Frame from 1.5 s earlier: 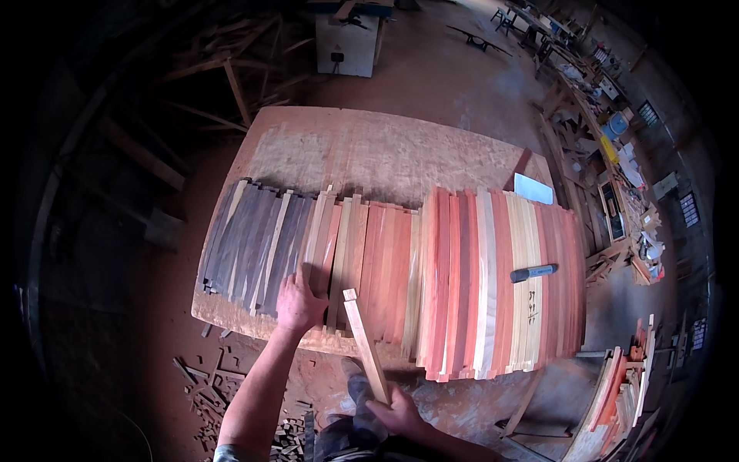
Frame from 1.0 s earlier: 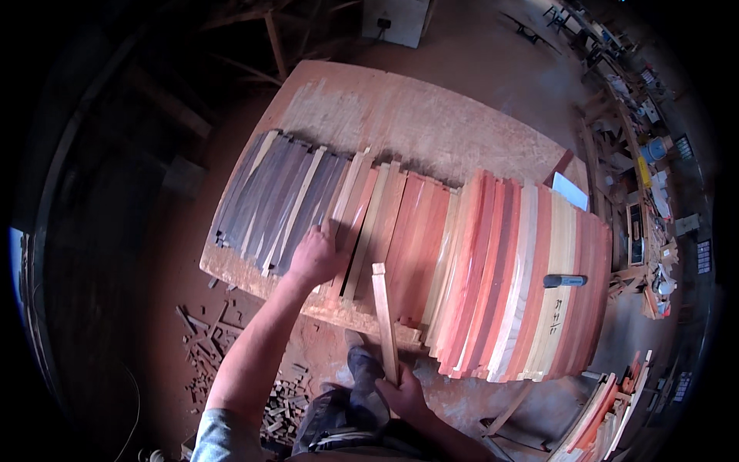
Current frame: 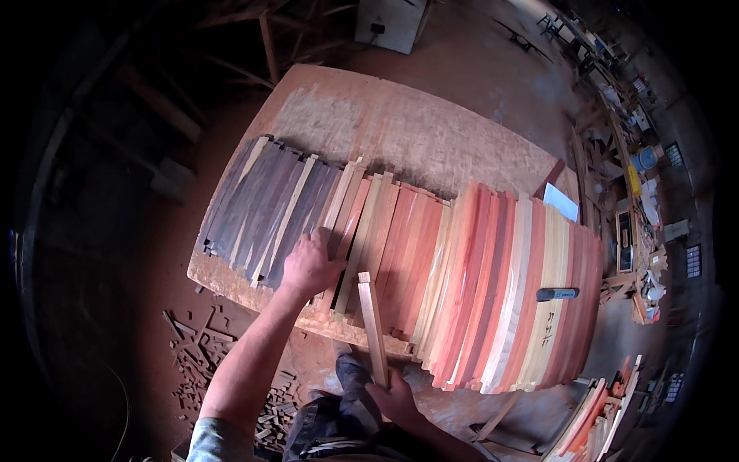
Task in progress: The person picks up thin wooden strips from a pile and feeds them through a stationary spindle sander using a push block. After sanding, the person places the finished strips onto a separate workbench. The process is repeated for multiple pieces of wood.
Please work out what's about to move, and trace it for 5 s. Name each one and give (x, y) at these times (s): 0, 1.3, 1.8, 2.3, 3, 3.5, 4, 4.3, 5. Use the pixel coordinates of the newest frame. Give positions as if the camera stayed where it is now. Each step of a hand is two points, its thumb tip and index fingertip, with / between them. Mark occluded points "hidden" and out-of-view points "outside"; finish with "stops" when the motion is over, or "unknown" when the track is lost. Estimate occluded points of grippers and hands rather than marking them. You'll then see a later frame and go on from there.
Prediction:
pale wooden strip: (373, 331) (388, 328) (393, 327) (335, 340) outside outside outside stops
left hand: (340, 262)/(319, 236) (332, 261)/(319, 242) (343, 300)/(320, 269) (311, 331)/(283, 285) outside outside outside outside outside
right hand: (367, 384)/(379, 370) (378, 380)/(387, 368) (383, 381)/(392, 373) (348, 392)/(349, 383) outside outside outside outside outside

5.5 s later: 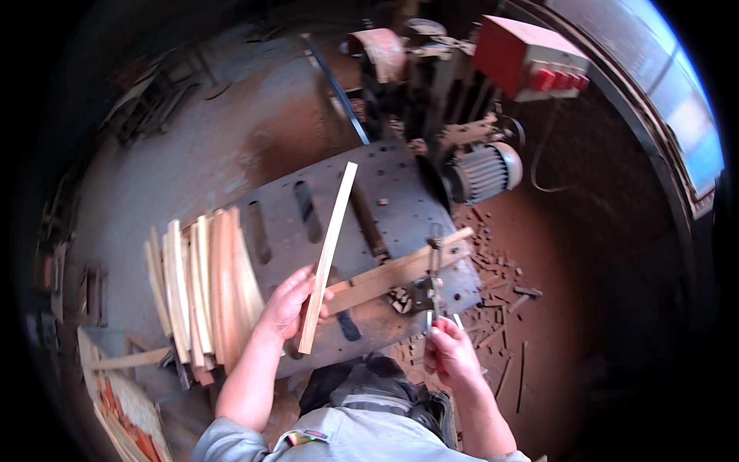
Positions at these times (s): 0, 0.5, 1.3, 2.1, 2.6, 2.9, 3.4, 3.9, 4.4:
pale wooden strip: (413, 256) (413, 256) (418, 259) (423, 262) (414, 260) (415, 257) (411, 251) (407, 247) (405, 237)
pale yellowish wooden strip: (328, 254) (382, 253) (410, 253) (414, 252) (411, 251) (413, 249) (409, 243) (404, 239) (401, 232)
slotted metal sliding table: (323, 248) (323, 248) (323, 248) (323, 248) (323, 248) (337, 241) (335, 241) (335, 239) (329, 246)
red-handled clamp lever: (435, 291) (434, 292) (442, 291) (447, 305) (435, 296) (427, 293) (420, 283) (419, 273) (422, 264)
left hand: (311, 280)/(321, 270) (356, 269)/(354, 258) (397, 262)/(397, 257) (409, 292)/(401, 254) (404, 294)/(402, 263) (400, 294)/(399, 262) (395, 285)/(395, 255) (394, 279)/(394, 250) (395, 271)/(394, 245)
right hand: (431, 327)/(432, 330) (427, 328)/(431, 332) (442, 332)/(441, 331) (477, 241)/(480, 232) (421, 338)/(448, 321) (416, 327)/(421, 327) (412, 317)/(416, 319) (411, 312)/(413, 309) (412, 302)/(416, 297)

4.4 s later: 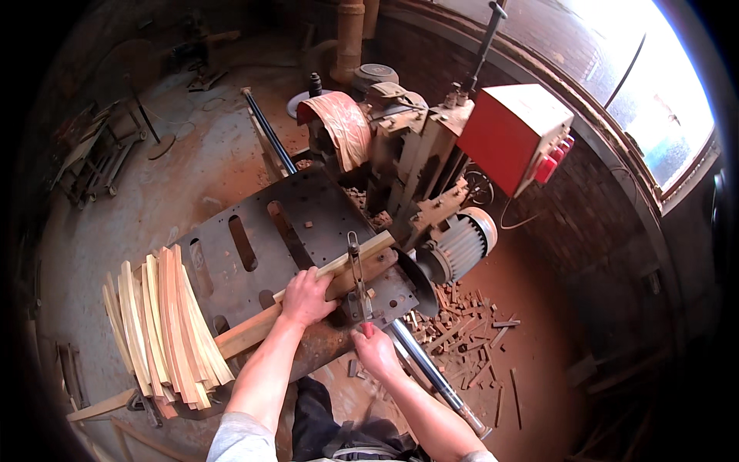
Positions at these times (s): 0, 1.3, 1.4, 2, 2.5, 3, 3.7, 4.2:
pale wooden strip: (339, 267) (292, 232) (283, 224) (254, 190) (234, 174) (237, 172) (182, 191) (205, 311)
pale yellowish wooden strip: (335, 262) (288, 227) (279, 220) (252, 187) (232, 171) (234, 170) (175, 194) (192, 311)
slotted metal sliding table: (266, 277) (227, 253) (221, 247) (207, 219) (191, 206) (185, 187) (199, 203) (241, 256)
red-handled clamp lever: (361, 295) (320, 251) (309, 243) (273, 206) (253, 185) (236, 167) (247, 185) (294, 228)
left hand: (335, 303)/(329, 276) (294, 263)/(286, 238) (284, 254)/(276, 232) (255, 217)/(248, 195) (237, 197)/(230, 178) (225, 180)/(227, 177) (172, 212)/(179, 201) (197, 337)/(197, 317)
right hand: (353, 329)/(360, 328) (319, 286)/(330, 298) (308, 278)/(318, 289) (265, 232)/(273, 239) (242, 207)/(252, 214) (227, 181)/(233, 186) (238, 195)/(241, 201) (290, 254)/(292, 265)

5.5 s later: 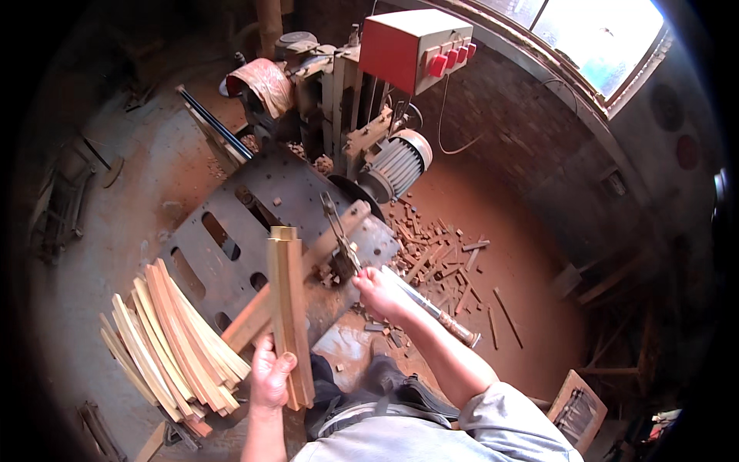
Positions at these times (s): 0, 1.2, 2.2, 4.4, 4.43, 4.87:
pale wooden strip: (296, 318) (570, 437) hidden hidden hidden hidden
pale yellowish wooden strip: (281, 318) hidden (562, 318) (598, 445) (601, 443) (594, 401)
left hand: (293, 354)/(287, 330) (486, 323)/(477, 304) (529, 356)/(524, 341) (582, 449)/(581, 445) (585, 447)/(583, 443) (583, 414)/(587, 400)
right hand: (354, 277)/(358, 284) (576, 432)/(570, 438) (550, 440)/(542, 444) outside outside (548, 433)/(553, 428)

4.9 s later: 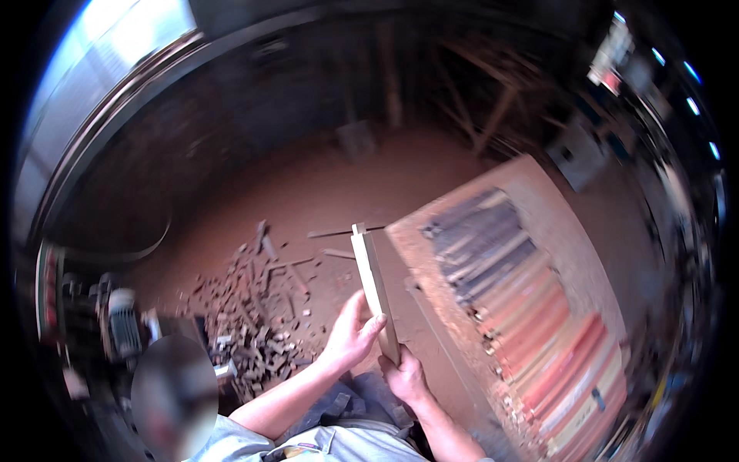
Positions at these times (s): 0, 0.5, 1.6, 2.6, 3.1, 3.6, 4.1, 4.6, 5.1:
pale yellowish wooden strip: (375, 295) (199, 436) (165, 431) (162, 410) (158, 406) stops
reddish wooden strip: hidden hidden hidden outside outside outside (174, 435) (174, 406) (174, 397)
red-handled clamp lever: hidden (142, 424) (145, 416) (151, 406) (154, 403) (153, 405) (151, 407) (158, 404) (164, 403)
left hand: (382, 319)/(370, 296) (202, 439)/(199, 438) (175, 438)/(177, 439) (167, 418)/(169, 415) outside outside (167, 447)/(171, 446) (164, 419)/(166, 413) (161, 406)/(164, 401)
right hand: (381, 359)/(386, 344) (247, 419)/(226, 398) (177, 421)/(181, 422) (172, 409)/(179, 409) (174, 412)/(181, 409) (172, 415)/(176, 415) (169, 423)/(172, 420) stops

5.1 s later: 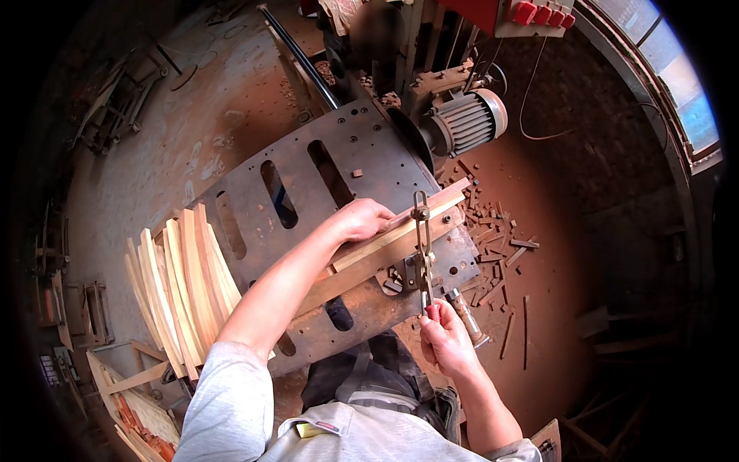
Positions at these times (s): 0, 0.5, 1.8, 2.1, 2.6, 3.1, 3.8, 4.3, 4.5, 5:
pale yellowish wooden strip: (400, 233) (410, 231) (400, 225) (397, 222) (392, 218) (388, 214) (370, 198) (327, 164) (316, 150) (288, 136)
reddish wooden strip: (395, 221) (405, 220) (390, 214) (386, 208) (381, 204) (378, 197) (361, 184) (319, 153) (309, 142) (284, 132)
slotted metal sliding table: (306, 231) (306, 231) (306, 226) (303, 223) (303, 212) (299, 212) (287, 205) (252, 186) (242, 176) (228, 166)
red-handled clamp lever: (426, 266) (436, 278) (411, 258) (407, 252) (409, 242) (409, 233) (404, 214) (352, 182) (339, 168) (310, 148)
left hand: (393, 225)/(395, 220) (398, 260)/(384, 221) (388, 262)/(384, 229) (384, 258)/(381, 226) (386, 253)/(383, 224) (384, 244)/(380, 223) (374, 230)/(366, 205) (329, 195)/(319, 176) (318, 183)/(306, 162) (292, 163)/(279, 140)
right hand: (423, 318)/(423, 306) (474, 205)/(475, 196) (407, 302)/(412, 298) (402, 296)/(407, 291) (405, 290)/(409, 285) (407, 280)/(407, 277) (403, 262)/(407, 258) (355, 225)/(362, 223) (341, 211)/(346, 208) (311, 187)/(319, 187)

